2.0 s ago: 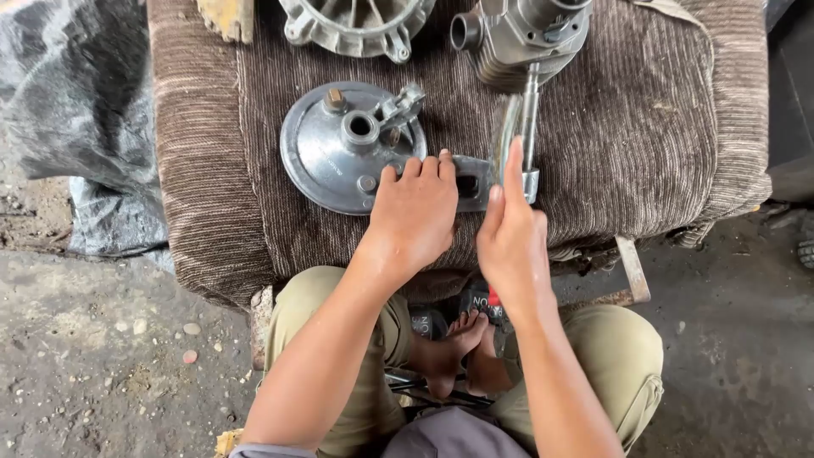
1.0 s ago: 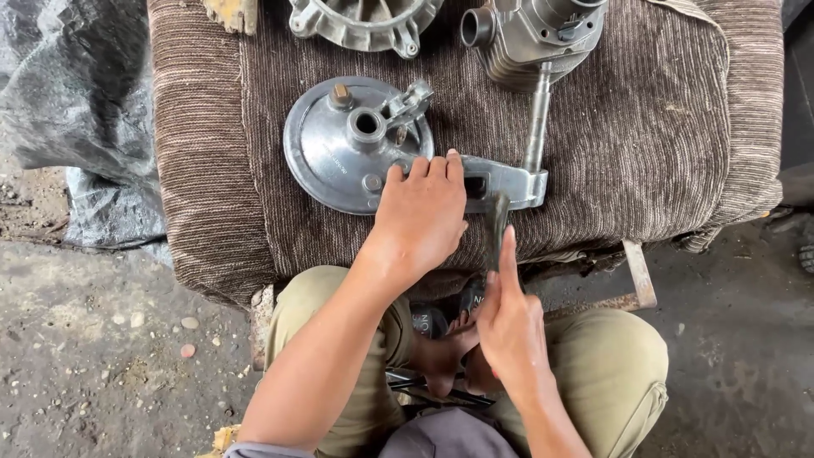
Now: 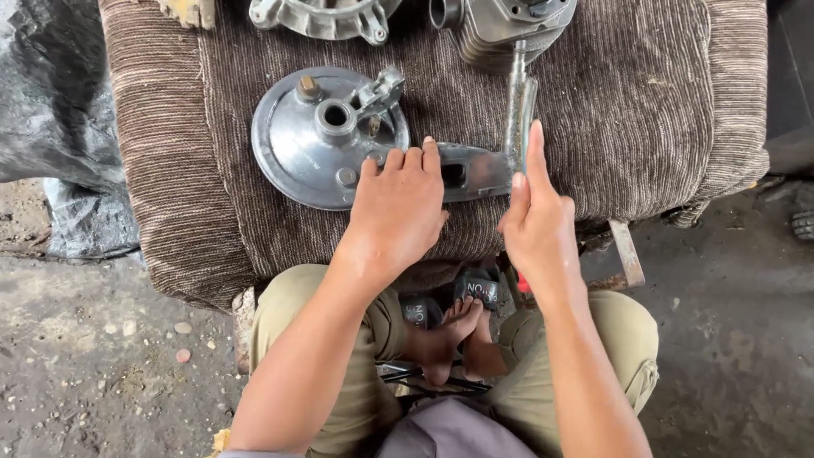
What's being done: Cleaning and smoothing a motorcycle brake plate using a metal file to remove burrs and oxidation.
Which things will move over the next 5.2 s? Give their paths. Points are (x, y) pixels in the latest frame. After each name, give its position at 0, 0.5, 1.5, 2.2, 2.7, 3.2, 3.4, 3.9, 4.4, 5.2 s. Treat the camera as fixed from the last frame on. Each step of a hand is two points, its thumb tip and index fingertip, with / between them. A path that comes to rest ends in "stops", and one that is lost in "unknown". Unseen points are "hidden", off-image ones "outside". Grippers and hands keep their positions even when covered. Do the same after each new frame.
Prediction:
wire brush with red handle: (523, 184) (526, 188) (490, 198) (494, 189) (510, 199) (509, 232) (509, 201) (509, 210) (508, 215) (505, 255)
right hand: (522, 174)/(538, 121) (522, 179)/(537, 128) (490, 193)/(504, 136) (498, 184)/(514, 129) (508, 188)/(527, 138) (507, 226)/(520, 176) (504, 191)/(523, 138) (506, 199)/(519, 149) (503, 201)/(518, 152) (505, 249)/(520, 201)

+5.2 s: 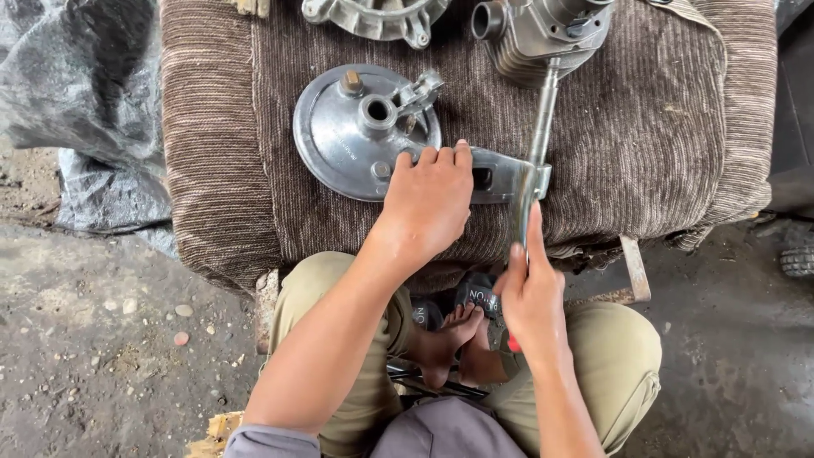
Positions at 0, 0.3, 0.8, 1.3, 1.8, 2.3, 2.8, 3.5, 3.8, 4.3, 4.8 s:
wire brush with red handle: (519, 254) (534, 208) (525, 224) (520, 242) (519, 261) (515, 267) (496, 274) (511, 214) (497, 263) (499, 253) (498, 241)
right hand: (520, 248)/(536, 205) (534, 194)/(553, 155) (525, 208)/(540, 165) (518, 234)/(531, 191) (518, 250)/(530, 210) (518, 261)/(529, 220) (496, 265)/(510, 223) (510, 206)/(528, 163) (495, 257)/(512, 214) (498, 242)/(516, 199) (497, 229)/(513, 186)

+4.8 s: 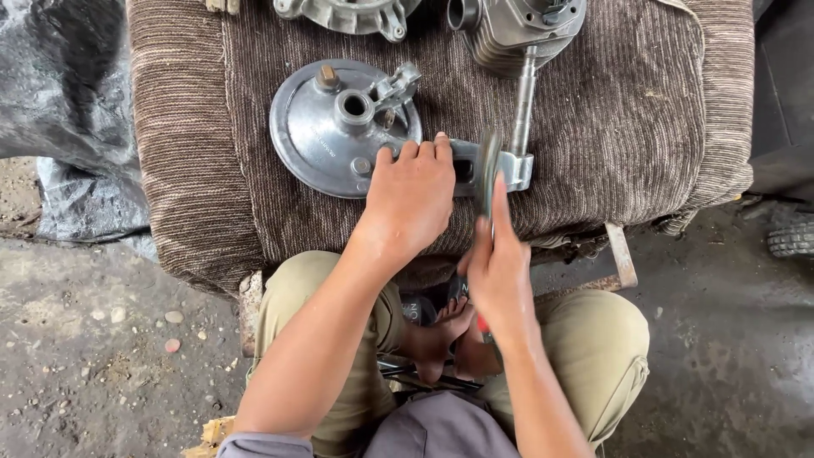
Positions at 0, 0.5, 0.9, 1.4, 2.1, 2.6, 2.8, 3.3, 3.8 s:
wire brush with red handle: (486, 232) (492, 208) (508, 266) (522, 189) (579, 221) (601, 205) (550, 199) (528, 191) (508, 192)
left hand: (434, 194)/(436, 138) (434, 196)/(435, 138) (442, 204)/(436, 138) (444, 205)/(438, 137) (445, 193)/(437, 130) (443, 193)/(438, 134) (445, 199)/(437, 131) (444, 209)/(435, 131) (436, 210)/(436, 136)
right hand: (484, 219)/(499, 175) (489, 198)/(508, 152) (506, 262)/(508, 219) (513, 193)/(508, 158) (564, 227)/(556, 197) (589, 214)/(576, 186) (545, 213)/(525, 186) (530, 206)/(507, 185) (510, 203)/(499, 187)

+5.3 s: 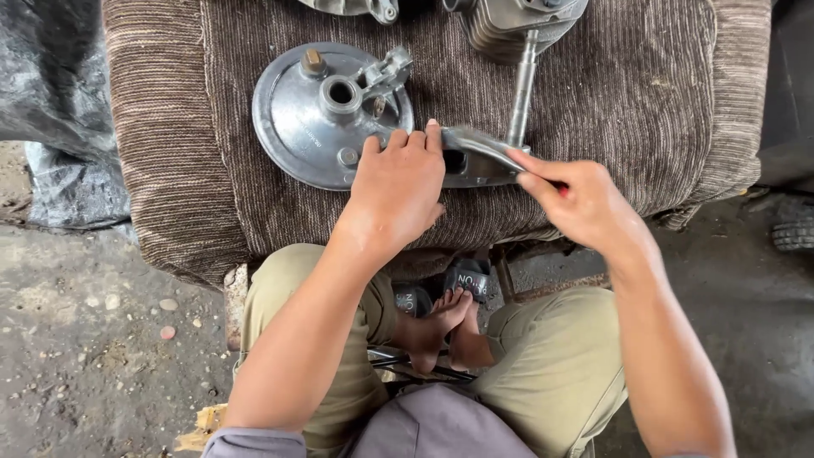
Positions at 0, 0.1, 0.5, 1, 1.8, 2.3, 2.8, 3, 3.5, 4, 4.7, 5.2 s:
wire brush with red handle: (532, 176) (513, 159) (519, 175) (515, 175) (508, 223) (502, 237) (521, 237) (540, 171) (536, 193) (525, 197) (458, 229) (483, 216)
right hand: (526, 182)/(514, 160) (512, 175)/(501, 152) (515, 184)/(501, 158) (506, 181)/(496, 155) (506, 219)/(523, 168) (505, 236)/(519, 192) (522, 231)/(542, 189) (540, 168)/(562, 121) (539, 190)/(563, 146) (528, 192)/(549, 151) (454, 231)/(483, 183) (482, 214)/(508, 161)

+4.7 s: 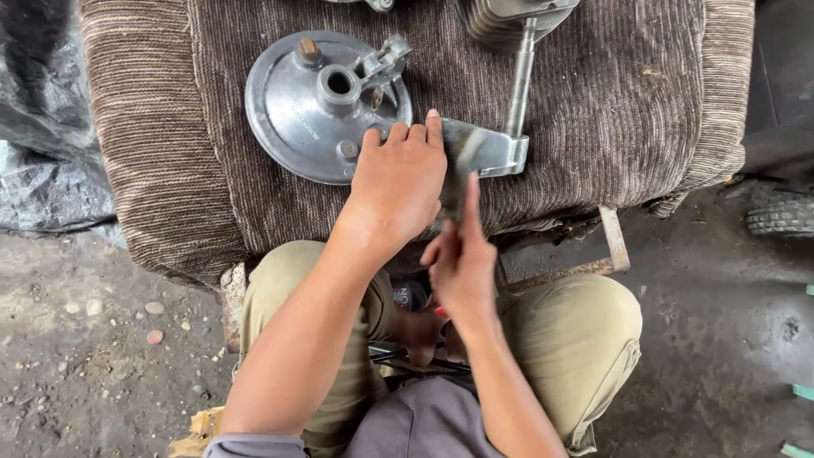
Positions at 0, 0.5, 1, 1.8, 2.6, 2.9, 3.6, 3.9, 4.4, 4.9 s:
wire brush with red handle: (454, 225) (481, 212) (503, 210) (533, 180) (516, 228) (526, 191) (488, 252) (487, 253) (494, 252) (486, 253)
right hand: (450, 227)/(479, 178) (480, 210)/(505, 155) (500, 209)/(523, 155) (531, 172)/(550, 124) (516, 222)/(536, 177) (526, 185)/(548, 141) (487, 254)/(502, 210) (489, 254)/(495, 212) (497, 251)/(506, 213) (489, 254)/(501, 218)

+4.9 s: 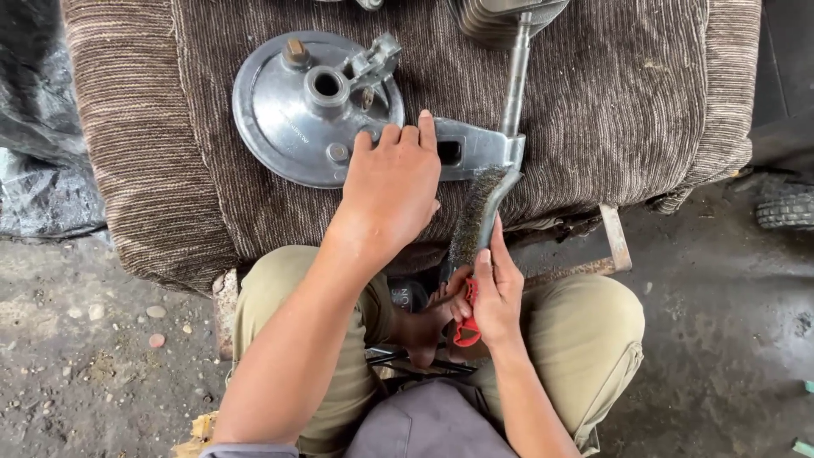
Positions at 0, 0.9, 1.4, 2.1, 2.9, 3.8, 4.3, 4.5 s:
wire brush with red handle: (482, 252) (491, 245) (512, 243) (480, 215) (477, 220) (489, 191) (492, 185) (485, 227)
left hand: (426, 203)/(419, 116) (423, 202)/(417, 115) (424, 202)/(419, 116) (422, 193)/(418, 116) (405, 180)/(419, 116) (408, 182)/(415, 116) stops
right hand: (485, 253)/(497, 215) (499, 245)/(513, 206) (521, 243)/(542, 211) (481, 211)/(518, 160) (473, 224)/(507, 167) (486, 193)/(510, 133) (489, 184)/(515, 121) (485, 228)/(504, 176)

